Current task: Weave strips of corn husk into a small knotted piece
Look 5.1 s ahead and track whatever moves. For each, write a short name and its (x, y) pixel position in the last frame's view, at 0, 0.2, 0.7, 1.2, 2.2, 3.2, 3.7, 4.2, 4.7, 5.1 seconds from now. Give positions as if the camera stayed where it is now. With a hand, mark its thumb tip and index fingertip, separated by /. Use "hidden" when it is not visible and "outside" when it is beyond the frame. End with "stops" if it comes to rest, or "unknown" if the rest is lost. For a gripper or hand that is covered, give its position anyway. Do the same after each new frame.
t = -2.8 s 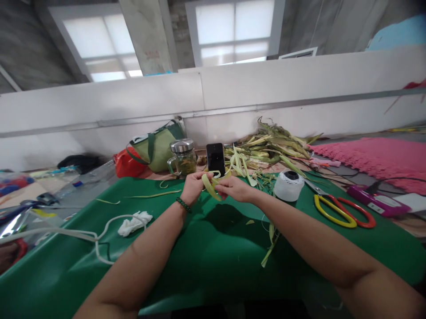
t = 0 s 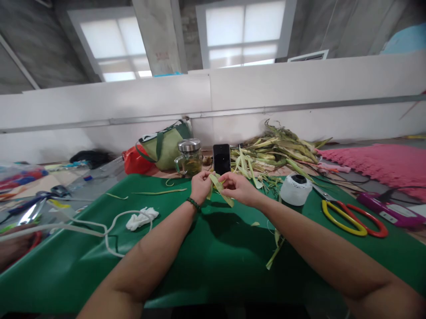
pale green woven corn husk strips: (217, 184) (217, 184) (220, 183) (222, 181) (220, 177) (222, 177) (221, 184) (217, 185) (221, 179) (225, 177)
left hand: (217, 173)/(216, 177) (221, 173)/(219, 181) (229, 180)/(230, 179) (228, 188)/(229, 182) (226, 176)/(224, 174) (232, 179)/(229, 180) (224, 175)/(224, 180) (225, 175)/(222, 178) (228, 177)/(229, 175) (228, 177)/(228, 177)
right hand: (221, 193)/(219, 184) (221, 186)/(220, 182) (225, 180)/(221, 181) (226, 177)/(224, 178) (228, 172)/(236, 181) (227, 178)/(230, 181) (225, 183)/(223, 186) (226, 188)/(220, 187) (226, 178)/(227, 183) (228, 175)/(232, 177)

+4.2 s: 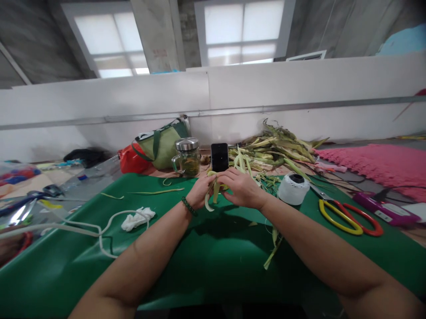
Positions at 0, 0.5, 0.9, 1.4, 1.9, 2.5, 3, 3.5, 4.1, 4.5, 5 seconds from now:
pale green woven corn husk strips: (215, 184) (219, 178) (223, 177) (221, 177) (219, 178) (218, 179) (222, 182) (223, 185) (219, 187) stops
left hand: (223, 175)/(220, 178) (225, 176)/(227, 175) (226, 177)/(226, 177) (223, 177)/(222, 176) (223, 176)/(221, 179) (229, 180)/(228, 183) (227, 180)/(225, 182) (230, 183)/(228, 187) (228, 180)/(231, 187) (228, 180)/(231, 188) (207, 164)/(233, 186)
right hand: (224, 188)/(217, 186) (224, 177)/(224, 182) (226, 175)/(230, 176) (230, 189)/(229, 183) (233, 184)/(231, 186) (225, 184)/(223, 186) (234, 189)/(230, 184) (233, 188)/(224, 191) (226, 189)/(224, 180) (224, 187)/(222, 177) (224, 182)/(224, 177)

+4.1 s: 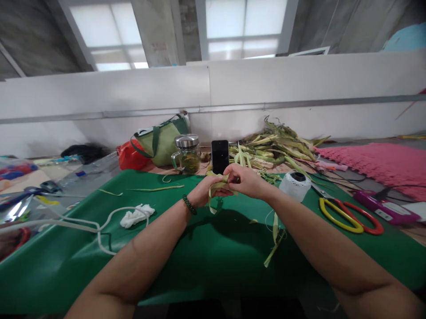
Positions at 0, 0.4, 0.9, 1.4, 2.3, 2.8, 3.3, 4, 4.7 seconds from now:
pale green woven corn husk strips: (220, 184) (220, 182) (219, 183) (221, 183) (224, 182) (224, 183) (217, 181) (217, 172) (221, 174)
left hand: (229, 178)/(232, 185) (229, 178)/(232, 186) (208, 161)/(234, 184) (221, 174)/(237, 183) (230, 188)/(234, 186) (234, 190)/(235, 187) (228, 174)/(230, 178) (223, 169)/(222, 173) (224, 170)/(224, 174)
right hand: (227, 187)/(225, 178) (225, 185)/(223, 174) (225, 180)/(225, 175) (226, 176)/(230, 180) (228, 174)/(231, 178) (226, 177)/(229, 180) (225, 177)/(224, 173) (221, 181)/(228, 186) (231, 187)/(238, 190)

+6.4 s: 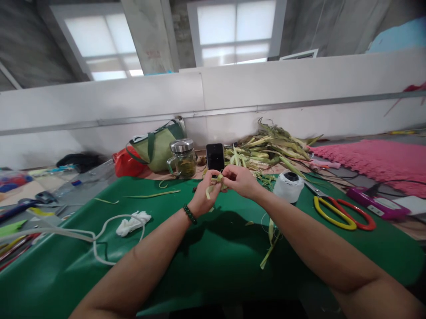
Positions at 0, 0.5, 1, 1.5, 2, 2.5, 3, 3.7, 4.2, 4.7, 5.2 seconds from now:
left hand: (224, 181)/(220, 177) (223, 183)/(218, 179) (224, 181)/(219, 180) (225, 181)/(221, 181) (227, 189)/(221, 185) (227, 186)/(228, 185) (230, 191)/(229, 191) (227, 187)/(227, 191) (222, 181)/(223, 182) (223, 177)/(222, 185) (225, 186)/(220, 191)
right hand: (223, 180)/(224, 180) (219, 183)/(223, 179) (219, 184)/(224, 180) (221, 182)/(226, 178) (218, 180)/(222, 183) (223, 175)/(223, 180) (225, 169)/(226, 174) (223, 173)/(222, 178) (219, 181)/(227, 186) (222, 180)/(227, 184) (227, 177)/(227, 175)

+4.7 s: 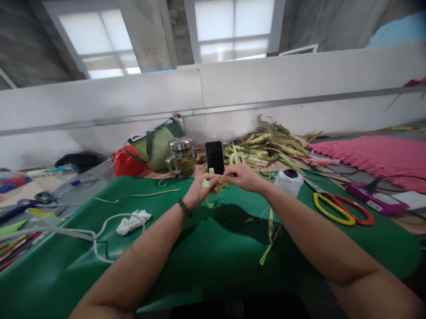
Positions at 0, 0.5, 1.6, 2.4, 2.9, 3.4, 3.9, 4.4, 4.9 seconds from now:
pale green woven corn husk strips: (212, 180) (219, 181) (215, 181) (220, 190) (223, 188) (224, 191) (221, 171) (216, 169) (212, 177)
left hand: (223, 175)/(221, 183) (224, 184)/(219, 189) (224, 183)/(218, 186) (229, 197)/(227, 200) (228, 181)/(232, 190) (233, 193)/(229, 194) (213, 169)/(211, 179) (217, 174)/(211, 176) (220, 175)/(223, 179)
right hand: (221, 178)/(226, 182) (226, 175)/(226, 173) (223, 186)/(232, 191) (218, 182)/(226, 188) (222, 177)/(233, 183) (222, 181)/(225, 183) (224, 170)/(228, 173) (221, 170)/(223, 173) (216, 181)/(217, 184)

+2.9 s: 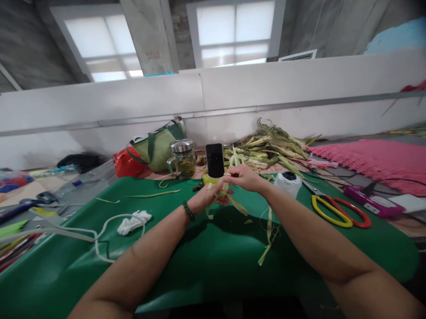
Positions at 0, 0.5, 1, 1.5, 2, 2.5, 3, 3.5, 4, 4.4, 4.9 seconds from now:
pale green woven corn husk strips: (223, 190) (224, 192) (221, 173) (216, 171) (212, 179) (214, 181) (216, 184) (222, 189) (218, 194) (214, 177) (215, 179)
left hand: (228, 183)/(232, 192) (232, 194)/(228, 195) (213, 171)/(211, 181) (217, 176)/(211, 178) (220, 177)/(222, 181) (216, 173)/(222, 175) (223, 184)/(220, 189) unknown
right hand: (222, 179)/(232, 185) (222, 183)/(225, 185) (223, 172)/(228, 175) (221, 172)/(223, 174) (216, 182)/(216, 186) (215, 181)/(222, 190) (219, 184)/(214, 178) (223, 181)/(217, 187) (217, 187)/(222, 193) (216, 185)/(227, 189) (220, 188)/(231, 195)

